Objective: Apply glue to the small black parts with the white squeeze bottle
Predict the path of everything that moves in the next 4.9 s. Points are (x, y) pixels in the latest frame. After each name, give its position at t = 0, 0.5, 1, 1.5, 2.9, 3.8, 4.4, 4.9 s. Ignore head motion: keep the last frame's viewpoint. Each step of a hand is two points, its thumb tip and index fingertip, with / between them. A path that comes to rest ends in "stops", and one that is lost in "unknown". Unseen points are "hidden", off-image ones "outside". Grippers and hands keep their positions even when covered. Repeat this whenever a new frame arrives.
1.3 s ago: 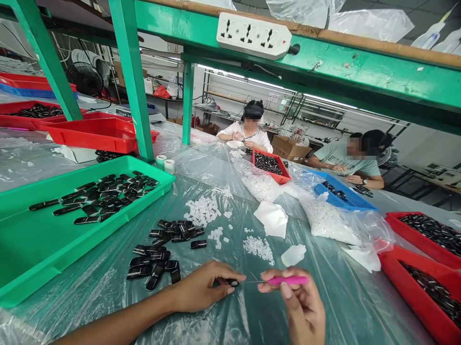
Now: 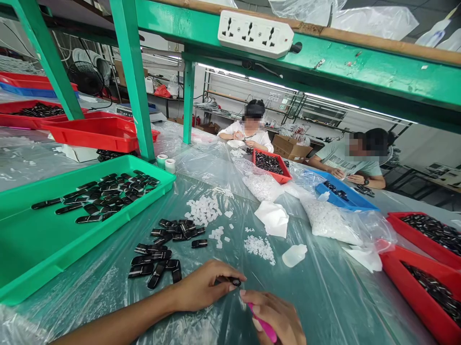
pink-handled pick tool: hidden hidden (268, 302) (271, 284) (281, 257) (294, 300) stops
small black plastic part: (230, 281) (231, 281) (231, 281) (231, 283) (229, 274) (232, 294) (232, 279) (232, 275)
left hand: (237, 286)/(249, 282) (237, 286)/(248, 283) (238, 285)/(252, 281) (240, 286)/(255, 282) (238, 285)/(246, 279) (241, 306)/(222, 308) (240, 285)/(245, 295) (239, 278)/(231, 299)
right hand: (260, 316)/(251, 309) (259, 320)/(252, 309) (268, 308)/(264, 298) (276, 291)/(274, 282) (283, 269)/(281, 263) (248, 249)/(240, 244) (242, 251)/(238, 249) (242, 273)/(237, 264)

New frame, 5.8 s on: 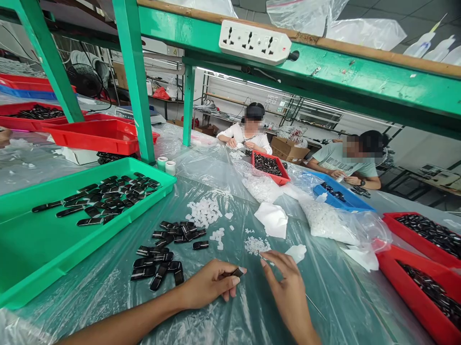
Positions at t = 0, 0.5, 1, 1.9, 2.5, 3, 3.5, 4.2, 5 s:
small black plastic part: (233, 274) (237, 276) (238, 280) (240, 283) (223, 263) hidden hidden hidden hidden
left hand: (244, 278)/(241, 295) (244, 284)/(248, 283) (245, 282)/(247, 295) (245, 285)/(247, 301) (235, 267)/(240, 265) (146, 187)/(139, 165) outside outside outside/(161, 309)
right hand: (265, 263)/(259, 256) (277, 262)/(270, 266) (260, 272)/(257, 276) (250, 279)/(246, 280) (254, 269)/(249, 269) (239, 291)/(235, 297) (263, 274)/(256, 268) (254, 280)/(246, 277) (242, 303)/(230, 302)

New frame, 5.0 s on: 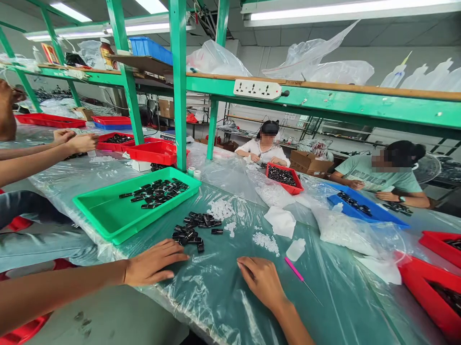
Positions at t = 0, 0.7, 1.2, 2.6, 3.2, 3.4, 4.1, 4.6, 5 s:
white squeeze bottle: (295, 249) (295, 249) (295, 249) hidden (276, 247) (271, 248) (268, 253) stops
small black plastic part: hidden (221, 230) (249, 236) (245, 245) stops
left hand: (176, 271)/(191, 257) (222, 233)/(225, 233) (251, 233)/(256, 233) (249, 250)/(251, 250) (249, 252)/(250, 249) (248, 251)/(249, 247) (245, 250)/(247, 246) (245, 251)/(247, 247) (246, 254)/(249, 245)
right hand: (244, 264)/(236, 264) (248, 255)/(243, 253) (256, 237)/(253, 235) unknown

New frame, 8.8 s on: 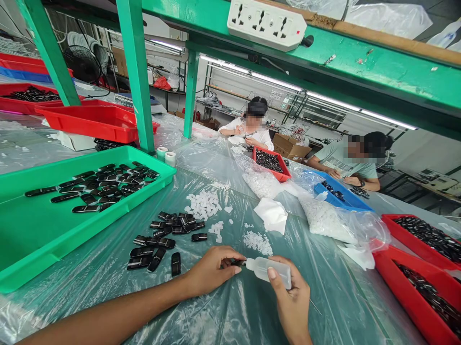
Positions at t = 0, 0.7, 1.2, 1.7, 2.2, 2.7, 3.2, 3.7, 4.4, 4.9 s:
right hand: (269, 268)/(269, 263) (269, 270)/(270, 264) (267, 272)/(270, 267) (276, 262)/(268, 261) (278, 257)/(267, 257) (270, 266)/(271, 260) (268, 268)/(269, 263) (267, 271)/(269, 265) (273, 270)/(272, 266) (282, 263)/(275, 259)

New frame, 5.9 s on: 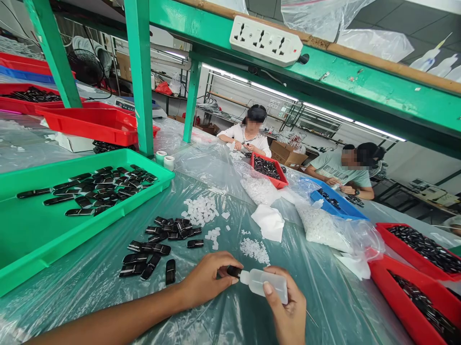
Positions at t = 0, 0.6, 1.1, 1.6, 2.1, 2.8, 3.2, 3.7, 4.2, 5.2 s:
white squeeze bottle: (265, 285) (271, 273) (294, 255) (291, 260) stops
small black plastic part: (233, 271) (234, 272) (238, 275) (239, 283) (241, 324) (238, 280) (237, 271) (236, 267) (236, 267) (241, 282)
left hand: (238, 279)/(247, 272) (240, 278)/(249, 272) (244, 282)/(249, 283) (244, 290)/(249, 295) (239, 339)/(255, 335) (245, 287)/(250, 294) (243, 275)/(235, 293) (240, 268)/(230, 286) (242, 271)/(245, 285) (246, 284)/(244, 301)
right hand: (266, 279)/(266, 273) (285, 266)/(270, 263) (287, 255)/(293, 247) (294, 257)/(312, 250) (223, 256)/(215, 248) (252, 259)/(246, 252) (245, 273)/(242, 263) (247, 273)/(239, 258) (269, 263)/(265, 262) (253, 279)/(252, 287)

